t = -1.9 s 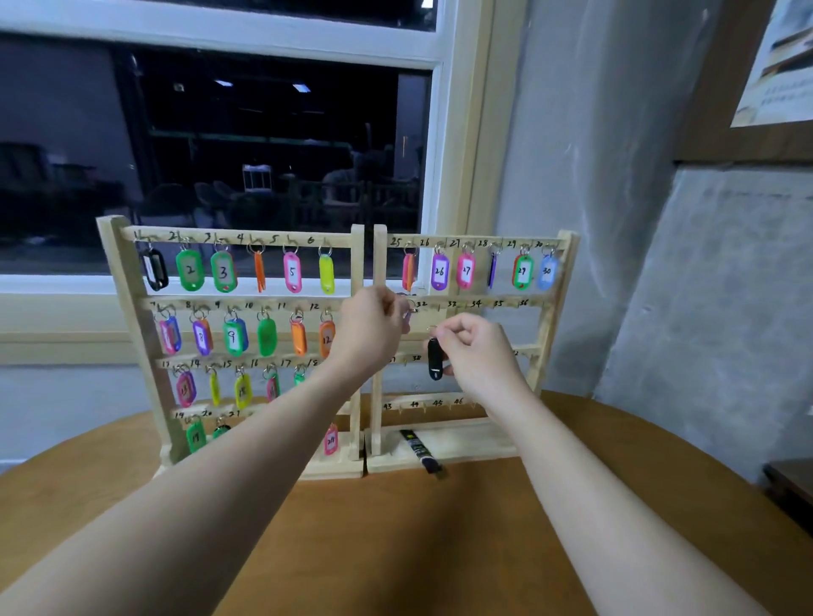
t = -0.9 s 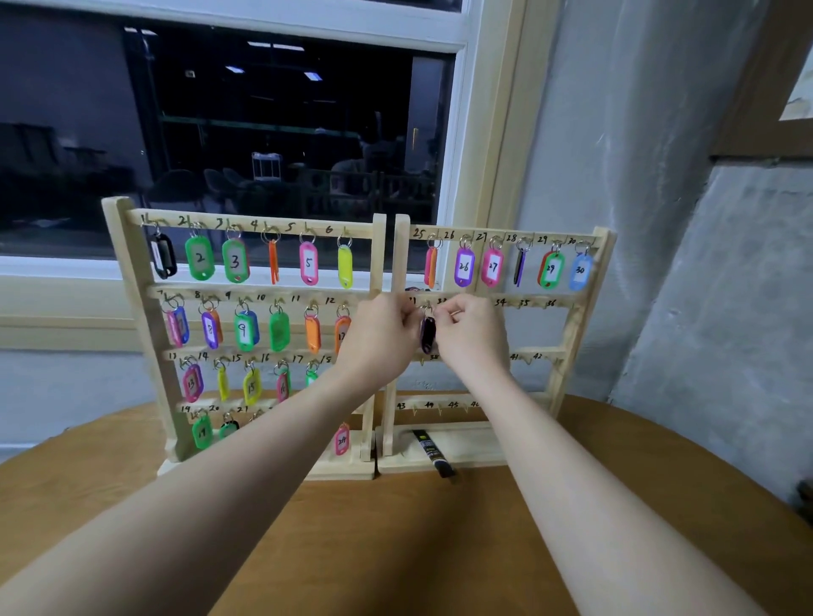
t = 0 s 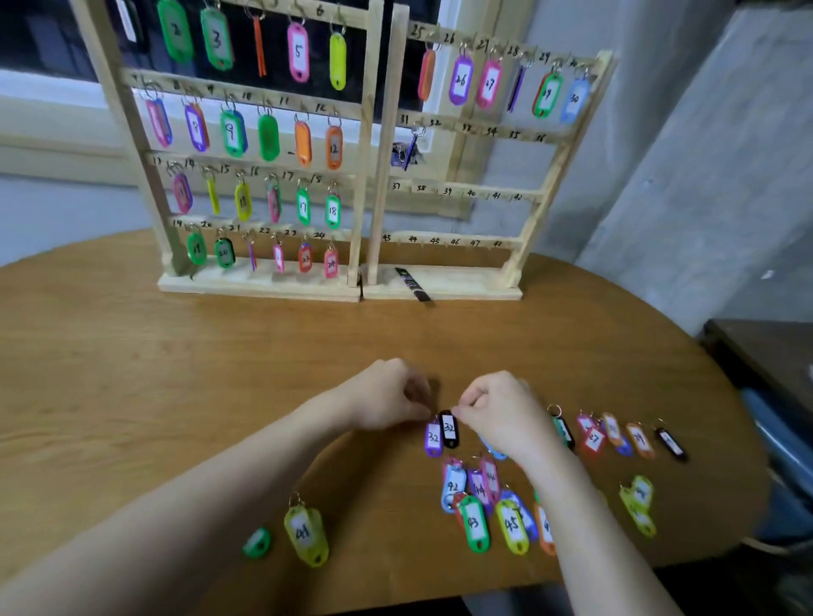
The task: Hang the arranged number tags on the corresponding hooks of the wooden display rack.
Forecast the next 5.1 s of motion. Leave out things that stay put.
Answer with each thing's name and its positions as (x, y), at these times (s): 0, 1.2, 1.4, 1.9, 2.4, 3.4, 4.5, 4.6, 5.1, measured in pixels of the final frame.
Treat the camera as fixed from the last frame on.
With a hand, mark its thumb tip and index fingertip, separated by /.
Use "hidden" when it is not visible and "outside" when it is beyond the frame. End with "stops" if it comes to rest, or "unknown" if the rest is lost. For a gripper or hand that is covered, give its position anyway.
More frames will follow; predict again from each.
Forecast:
purple number tag 32: (433, 437) (417, 398) (417, 315) (443, 150) (450, 150) (443, 158) stops
black number tag 32: (448, 428) (454, 388) (487, 328) (484, 176) (467, 140) (446, 159) stops
light blue number tag 34: (495, 451) (495, 451) (495, 451) (495, 451) (495, 451) (495, 451) (494, 443) (493, 442) (483, 433)
left hand: (429, 410)/(430, 400) (416, 374)/(417, 383) (410, 295)/(414, 308) (443, 108)/(443, 136) (443, 105)/(442, 137) (425, 229)/(424, 249) (476, 427)/(481, 420) (478, 426)/(483, 420) (475, 405)/(475, 414)
right hand: (451, 408)/(462, 419) (469, 368)/(460, 372) (505, 307)/(489, 306) (495, 145)/(486, 147) (475, 117)/(465, 123) (500, 240)/(492, 251) (533, 424)/(523, 429) (535, 426)/(525, 429) (512, 438)/(524, 434)

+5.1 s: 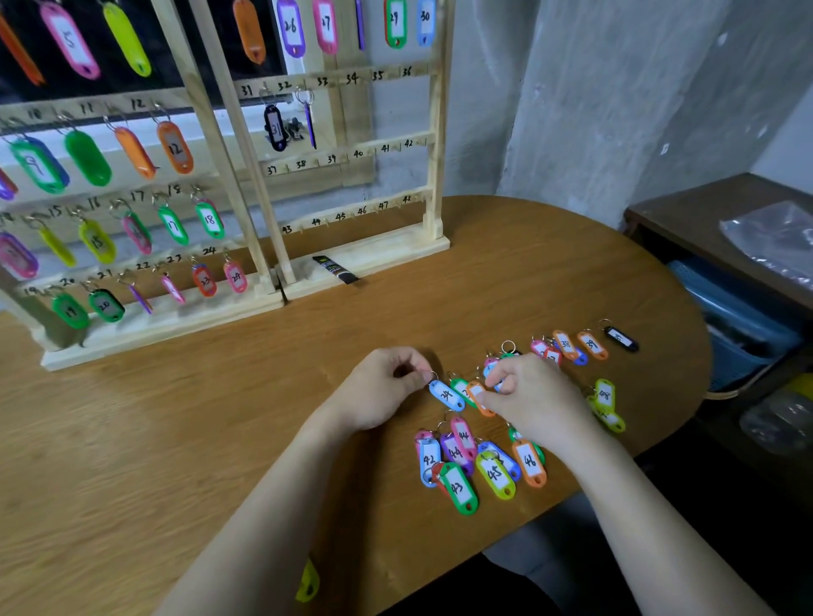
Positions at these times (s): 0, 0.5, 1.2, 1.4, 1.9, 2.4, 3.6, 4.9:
light blue number tag 34: (446, 395) (444, 395) (432, 393) (431, 392) (429, 394) (429, 394) (429, 394) (417, 371)
orange number tag 34: (480, 399) (480, 396) hidden hidden hidden (481, 387) (481, 387) (460, 353)
green number tag 33: (462, 390) (462, 390) (462, 390) (462, 395) (458, 399) (400, 253) (342, 117) (342, 117)
left hand: (429, 371)/(431, 380) (428, 371)/(431, 379) (416, 371)/(419, 380) (414, 372)/(418, 377) (406, 353)/(410, 361) (372, 311)/(378, 317) (380, 336)/(385, 343) (404, 347)/(411, 355)
right hand: (474, 389)/(485, 381) (469, 380)/(484, 390) (468, 371)/(476, 372) (448, 375)/(457, 373) (444, 370)/(442, 376) (400, 232)/(393, 234) (392, 203)/(395, 219) (471, 339)/(472, 356)

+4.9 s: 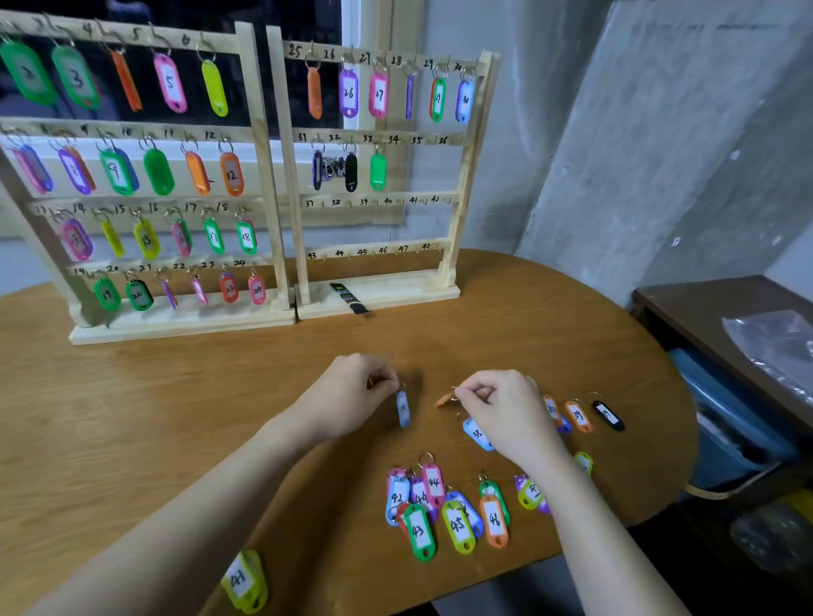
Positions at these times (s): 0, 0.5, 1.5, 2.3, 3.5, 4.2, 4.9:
light blue number tag 34: (403, 408) (404, 267) (408, 162) (402, 166) (401, 170) (401, 170) hidden
orange number tag 34: (446, 399) (449, 283) (424, 163) (407, 169) stops
light blue number tag 35: (478, 433) (478, 433) hidden hidden (479, 434) (448, 420) (431, 164)
pink number tag 35: (479, 417) (479, 417) (479, 417) (479, 417) (479, 417) (472, 423) (456, 194)
left hand: (395, 383)/(399, 391) (397, 248)/(402, 257) (400, 130)/(394, 154) (395, 141)/(400, 147) (465, 420)/(462, 418) (439, 394)/(443, 400) (434, 125)/(426, 142)
right hand: (459, 387)/(457, 403) (459, 262)/(446, 271) (427, 139)/(417, 147) (424, 157)/(416, 168) (498, 407)/(499, 422) (475, 395)/(472, 405) (476, 172)/(465, 184)

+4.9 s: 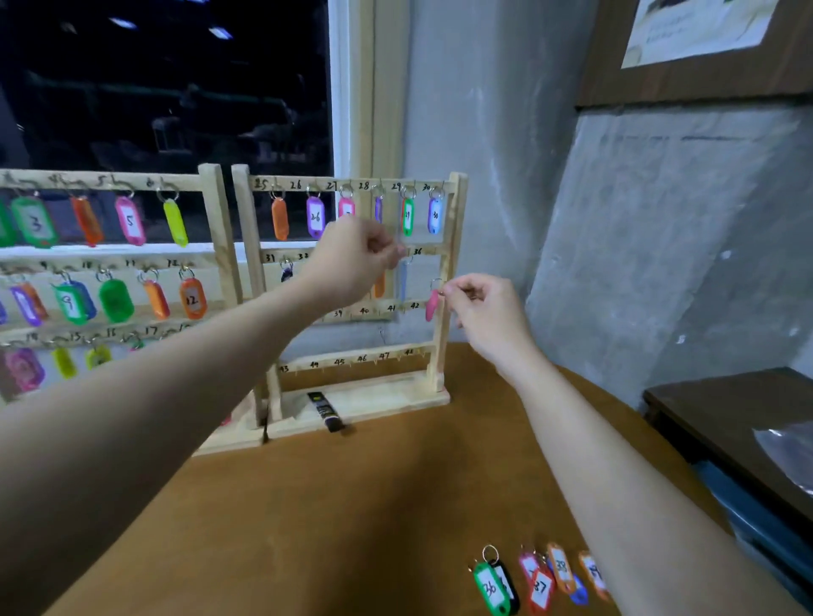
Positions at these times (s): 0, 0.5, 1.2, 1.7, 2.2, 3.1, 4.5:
pink number tag 35: (432, 305) (418, 284) (408, 277) stops
green number tag 36: (492, 588) (492, 588) (492, 588) (492, 588) (493, 584) (485, 581) (415, 286)
black number tag 36: (506, 586) (506, 586) (506, 586) (506, 586) (506, 586) (502, 585) (452, 334)
left hand: (401, 244)/(394, 259) (400, 242)/(393, 258) (392, 247)/(393, 257) (399, 285)/(411, 291) (477, 560)/(478, 545) (472, 557)/(476, 560) (411, 256)/(408, 268)
right hand: (448, 286)/(438, 299) (424, 264)/(415, 269) (419, 257)/(407, 261) (456, 338)/(453, 357) (526, 565)/(525, 593) (496, 552)/(499, 554) (464, 311)/(460, 322)

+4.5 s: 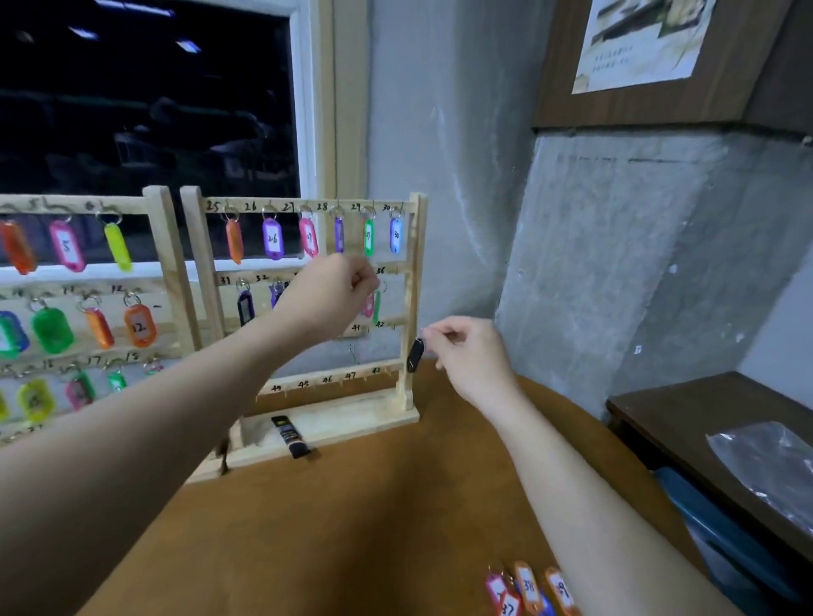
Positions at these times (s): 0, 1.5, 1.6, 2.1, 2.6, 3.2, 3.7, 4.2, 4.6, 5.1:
green number tag 36: (376, 307) (392, 295) stops
black number tag 36: (415, 354) (402, 291) (401, 291) (398, 298) stops
pink number tag 37: (495, 588) (495, 588) (495, 588) (495, 588) (495, 588) (495, 588) (499, 589) (494, 586) (492, 599) (430, 575)
red number tag 37: (509, 605) (509, 605) (509, 605) (509, 605) (509, 605) (509, 605) (509, 605) (511, 608) (516, 610) (505, 580)
left hand: (371, 277)/(369, 289) (380, 261)/(371, 273) (384, 261)/(374, 273) (380, 263)/(368, 273) (376, 310)/(373, 328) (480, 571)/(478, 551) (498, 568)/(491, 567) (491, 561)/(491, 573) (487, 569)/(488, 578) (429, 543)/(427, 551)
right hand: (426, 331)/(421, 343) (414, 267)/(401, 278) (413, 264)/(400, 276) (406, 275)/(395, 282) (460, 368)/(452, 385) (548, 572)/(547, 586) (505, 614)/(517, 578) (505, 610)/(509, 584) (510, 598)/(512, 591) (506, 544)/(503, 563)

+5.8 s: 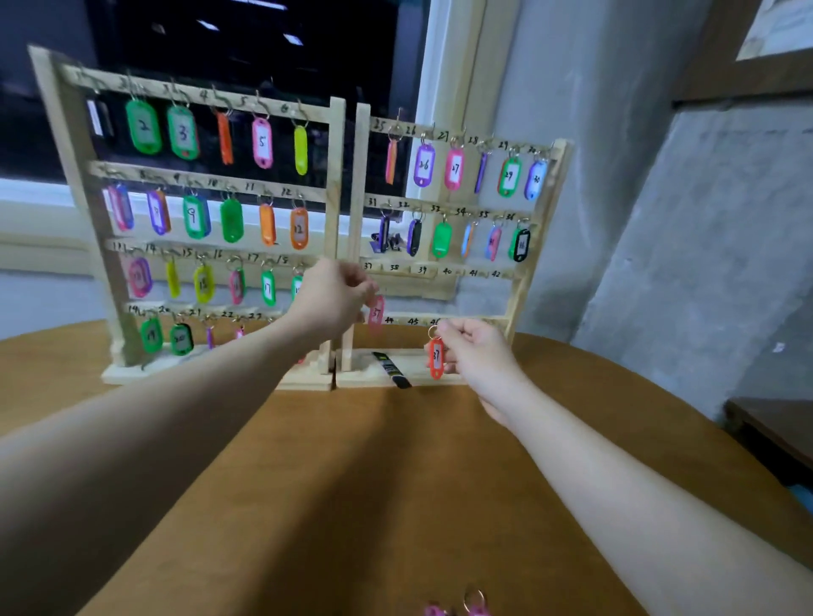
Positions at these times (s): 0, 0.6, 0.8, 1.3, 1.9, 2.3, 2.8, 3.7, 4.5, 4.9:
pink number tag 37: (376, 311) (378, 288) (378, 292) (378, 302) (371, 295) (375, 294) hidden hidden hidden hidden
red number tag 37: (436, 358) (396, 286) (389, 280) (386, 282) (379, 278) (382, 293) stops
blue number tag 38: (648, 566) (648, 566) (648, 566) (648, 566) (648, 566) (648, 566) (648, 566) (640, 559) (649, 562) (570, 492)
orange number tag 38: (642, 548) (642, 548) (642, 548) (642, 548) (642, 548) (642, 548) (642, 548) (652, 553) (688, 537) (636, 508)
left hand: (375, 279)/(375, 294) (373, 253)/(375, 273) (372, 266)/(373, 290) (373, 271)/(375, 287) (374, 274)/(378, 290) (367, 275)/(369, 292) (460, 417)/(463, 417) (639, 542)/(625, 526) (636, 529)/(629, 535) (575, 465)/(572, 476)
right hand: (443, 325)/(434, 338) (402, 271)/(390, 274) (402, 264)/(391, 268) (396, 263)/(384, 270) (392, 259)/(380, 269) (399, 285)/(391, 294) (554, 385)/(552, 396) (637, 530)/(644, 537) (691, 514)/(685, 515) (633, 495)/(626, 475)

